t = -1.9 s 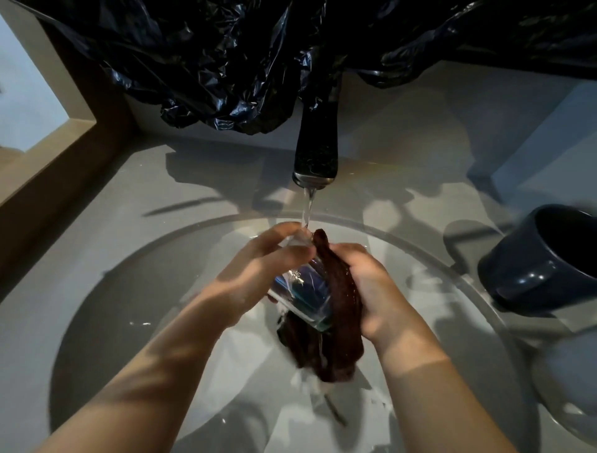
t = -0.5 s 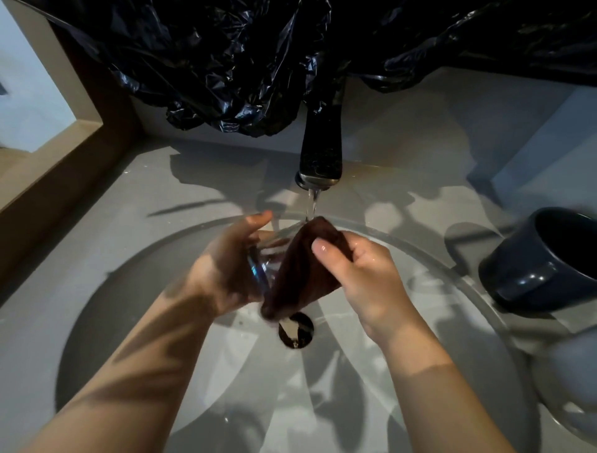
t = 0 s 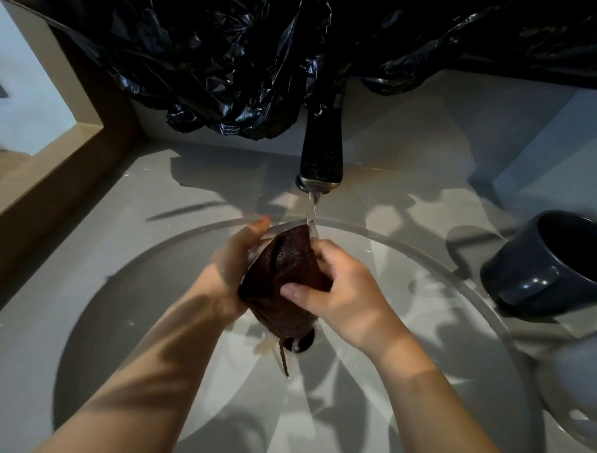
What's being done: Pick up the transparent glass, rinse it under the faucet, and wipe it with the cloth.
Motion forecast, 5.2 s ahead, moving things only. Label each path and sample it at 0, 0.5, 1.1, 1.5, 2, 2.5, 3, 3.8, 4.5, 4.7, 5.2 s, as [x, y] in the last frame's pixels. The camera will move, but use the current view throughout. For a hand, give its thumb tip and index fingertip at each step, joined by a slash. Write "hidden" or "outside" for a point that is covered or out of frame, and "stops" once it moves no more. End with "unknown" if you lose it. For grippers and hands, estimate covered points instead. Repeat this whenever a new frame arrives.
transparent glass: [275, 262] [295, 261] [278, 247] [291, 258] [290, 247] [283, 244] [292, 250] [312, 243] [311, 248] [309, 247] [306, 246]
brown cloth: [285, 280] [286, 279] [285, 281] [287, 286] [302, 269] [289, 274] [294, 284] [325, 262] [311, 281] [324, 275] [328, 267]
left hand: [272, 220]/[301, 240] [301, 239]/[289, 236] [268, 210]/[279, 230] [293, 226]/[291, 233] [291, 220]/[288, 224] [269, 211]/[284, 227] [302, 216]/[297, 221] [304, 205]/[322, 222] [299, 212]/[312, 243] [316, 231]/[310, 218] [328, 235]/[305, 227]
right hand: [266, 287]/[277, 250] [254, 303]/[248, 278] [269, 288]/[273, 253] [250, 299]/[247, 267] [276, 282]/[278, 255] [263, 286]/[274, 252] [287, 263]/[277, 248] [307, 247]/[308, 238] [286, 273]/[293, 261] [323, 237]/[303, 240] [335, 219]/[317, 234]

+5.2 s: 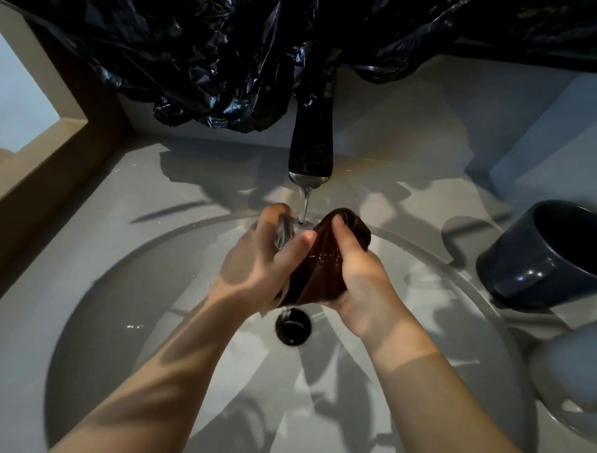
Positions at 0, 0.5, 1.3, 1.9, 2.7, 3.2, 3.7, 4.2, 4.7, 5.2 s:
transparent glass: [298, 241] [299, 239] [295, 234] [299, 256] [294, 245] [298, 262] [306, 259] [277, 304] [273, 323] outside
brown cloth: [322, 262] [326, 260] [322, 253] [335, 261] [364, 271] [361, 286] [364, 297] [350, 351] [379, 381] outside
left hand: [320, 230]/[298, 222] [314, 222]/[297, 221] [307, 228]/[289, 222] [324, 267]/[296, 232] [311, 287]/[286, 220] [314, 242]/[316, 259] [313, 227]/[329, 251] [281, 332]/[284, 264] [277, 356]/[293, 279] outside/[570, 333]
right hand: [328, 212]/[311, 229] [328, 213]/[312, 229] [322, 213]/[313, 224] [337, 224]/[332, 234] [361, 241]/[362, 251] [361, 252]/[362, 264] [364, 262]/[365, 276] [333, 300]/[336, 315] [363, 326]/[369, 348] outside

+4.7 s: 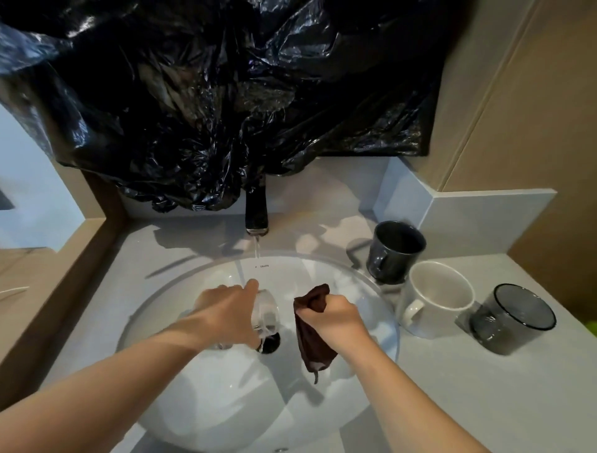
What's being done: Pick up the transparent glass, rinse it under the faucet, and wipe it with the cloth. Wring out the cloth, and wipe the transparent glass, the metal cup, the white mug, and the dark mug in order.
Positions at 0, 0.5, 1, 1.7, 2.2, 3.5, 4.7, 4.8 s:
transparent glass: [250, 318] [381, 313] [488, 357] [485, 345] stops
brown cloth: [313, 332] [444, 333] [585, 374] [594, 324] [307, 292] [265, 282] [271, 298] [273, 303]
left hand: [255, 335]/[258, 290] [406, 335]/[370, 273] [518, 390]/[470, 320] [448, 306]/[457, 300] [279, 278]/[288, 280] [247, 256]/[255, 255] [254, 294]/[246, 275] [257, 307]/[256, 299]
right hand: [300, 304]/[306, 316] [424, 291]/[434, 303] [568, 334]/[568, 349] [572, 270]/[587, 300] [301, 268]/[302, 260] [275, 179]/[288, 188] [280, 281]/[290, 280] [283, 280]/[296, 275]

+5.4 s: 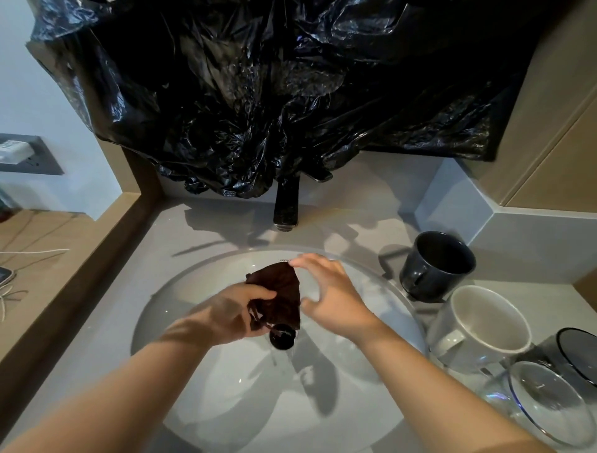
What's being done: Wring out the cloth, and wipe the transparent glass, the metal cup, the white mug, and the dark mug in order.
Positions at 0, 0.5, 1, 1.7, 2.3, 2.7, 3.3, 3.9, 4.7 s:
brown cloth: [276, 297] [288, 318] [289, 326] [298, 335] [282, 321] [289, 308] [292, 307] [303, 305] [298, 296]
left hand: [277, 297]/[287, 288] [293, 356]/[295, 278] [290, 357]/[288, 345] [289, 324]/[295, 312] [297, 352]/[282, 340] [286, 316]/[282, 315] [290, 324]/[285, 315] [311, 332]/[302, 326] [304, 308]/[293, 298]
right hand: [300, 295]/[287, 258] [301, 314]/[294, 300] [293, 329]/[282, 280] [289, 345]/[290, 340] [290, 294]/[275, 287] [298, 305]/[294, 293] [289, 316]/[289, 285] [279, 273]/[294, 272] [308, 266]/[306, 279]

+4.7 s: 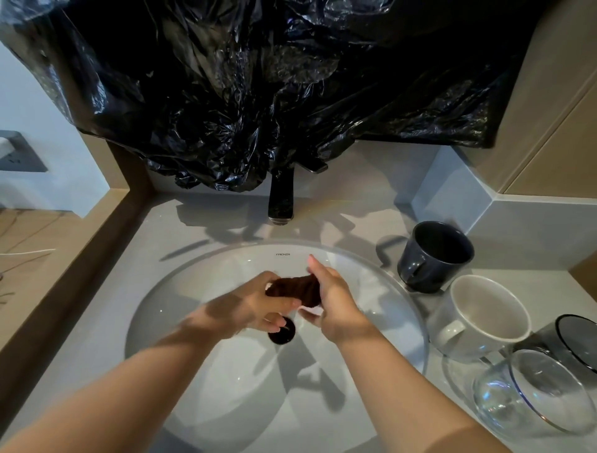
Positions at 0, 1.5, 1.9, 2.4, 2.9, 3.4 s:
brown cloth: [296, 290] [277, 296] [279, 282] [260, 288] [276, 286] [285, 301]
left hand: [302, 303]/[291, 293] [271, 260]/[276, 260] [265, 257]/[275, 254] [262, 241]/[266, 238] [254, 239]/[258, 237] [256, 254]/[272, 264]
right hand: [305, 260]/[303, 273] [282, 280]/[289, 250] [288, 278]/[310, 273] [295, 259]/[305, 242] [313, 241]/[301, 243] [285, 270]/[287, 269]

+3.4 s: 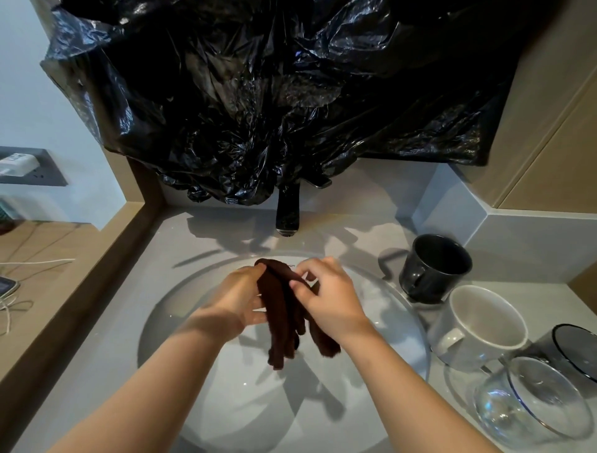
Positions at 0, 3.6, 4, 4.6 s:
transparent glass: [532, 402] [503, 414] [405, 368] [304, 320]
brown cloth: [291, 308] hidden hidden [366, 354]
left hand: [263, 264]/[279, 273] outside/[485, 364] unknown

